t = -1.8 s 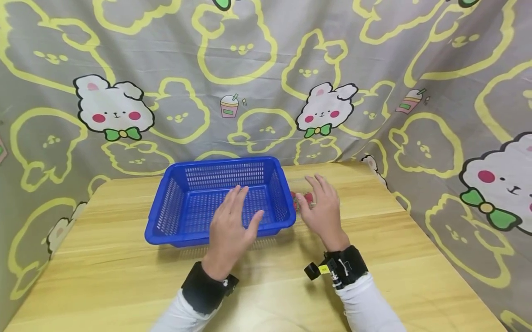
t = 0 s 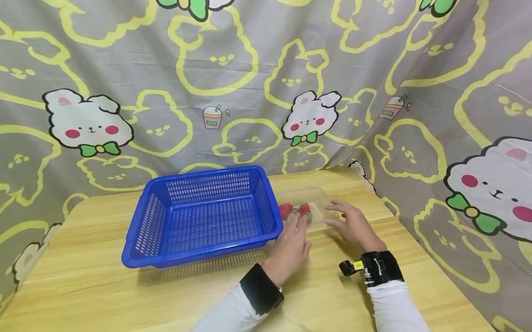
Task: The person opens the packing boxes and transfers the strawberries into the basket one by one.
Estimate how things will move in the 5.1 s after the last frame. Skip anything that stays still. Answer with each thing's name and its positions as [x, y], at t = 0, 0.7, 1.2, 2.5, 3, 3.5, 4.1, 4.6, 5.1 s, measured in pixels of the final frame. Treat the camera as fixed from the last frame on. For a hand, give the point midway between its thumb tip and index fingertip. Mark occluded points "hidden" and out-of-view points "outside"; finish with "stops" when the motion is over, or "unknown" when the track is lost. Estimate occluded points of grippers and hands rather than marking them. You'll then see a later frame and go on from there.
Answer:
left hand: [310, 230] [307, 228] [305, 227] [305, 224] stops

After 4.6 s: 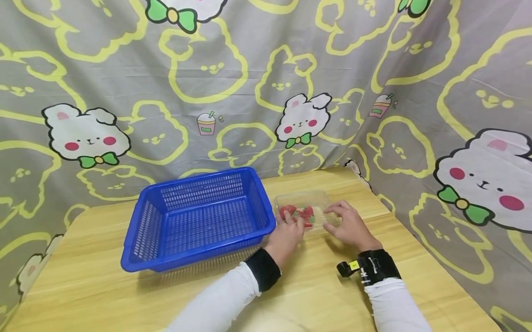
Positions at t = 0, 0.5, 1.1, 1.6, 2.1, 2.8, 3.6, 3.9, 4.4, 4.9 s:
left hand: [296, 221] [298, 221] [296, 220] [295, 217] [295, 207] [295, 205] [256, 218] [224, 217] [160, 221] [130, 229]
right hand: [325, 220] [326, 214] [330, 209] [338, 201] [336, 197] [325, 197] [327, 231] [322, 208] [318, 205] [310, 201]

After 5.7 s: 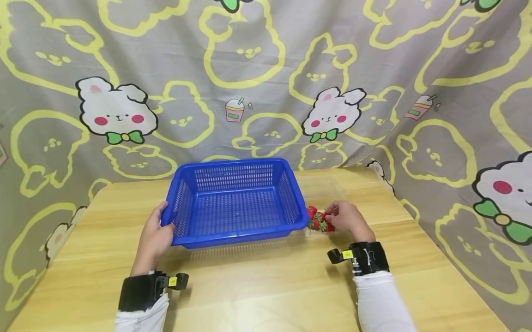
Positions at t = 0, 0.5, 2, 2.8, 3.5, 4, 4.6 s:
red strawberry with green leaves: [328, 218] [329, 215] [331, 217] [333, 214] [330, 207] [330, 205] [328, 197]
right hand: [329, 215] [332, 221] [331, 220] [330, 216] [329, 208] [330, 206] [328, 198]

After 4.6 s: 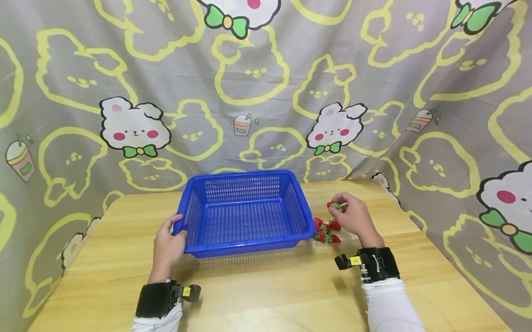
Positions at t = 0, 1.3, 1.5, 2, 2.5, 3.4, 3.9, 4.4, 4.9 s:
red strawberry with green leaves: [333, 206] [317, 199] [315, 200] [308, 203] [291, 219] [286, 225] stops
right hand: [333, 207] [318, 202] [314, 201] [308, 205] [302, 207] [306, 207] [320, 209] [329, 211] [331, 214]

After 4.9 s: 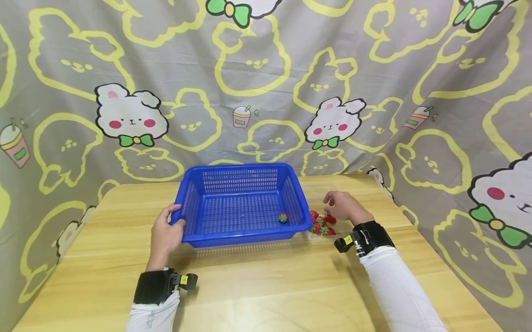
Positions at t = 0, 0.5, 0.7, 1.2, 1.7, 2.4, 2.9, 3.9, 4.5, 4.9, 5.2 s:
red strawberry with green leaves: [330, 219] [330, 219] [330, 219] [330, 219] [330, 220] [331, 219] [331, 217] [329, 210] [327, 207] stops
right hand: [327, 208] [327, 212] [327, 213] [327, 218] [329, 220] [330, 219] [330, 217] [328, 212] [325, 209] [323, 207] [321, 208]

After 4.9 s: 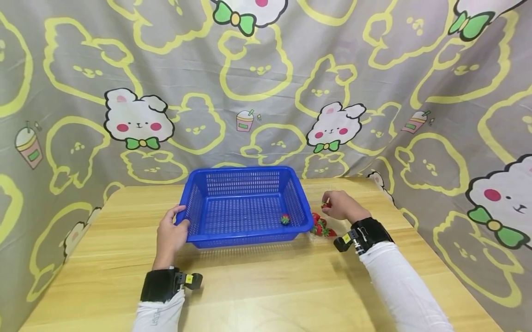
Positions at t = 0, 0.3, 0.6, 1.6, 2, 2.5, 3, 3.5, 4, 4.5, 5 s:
red strawberry with green leaves: [327, 206] [326, 205] [325, 203] [323, 199] [322, 197] [320, 195] [318, 192] [316, 188] [311, 185] [305, 183] [293, 186]
right hand: [325, 209] [323, 209] [322, 207] [320, 203] [320, 201] [318, 199] [315, 195] [314, 191] [309, 187] [302, 186] [291, 189]

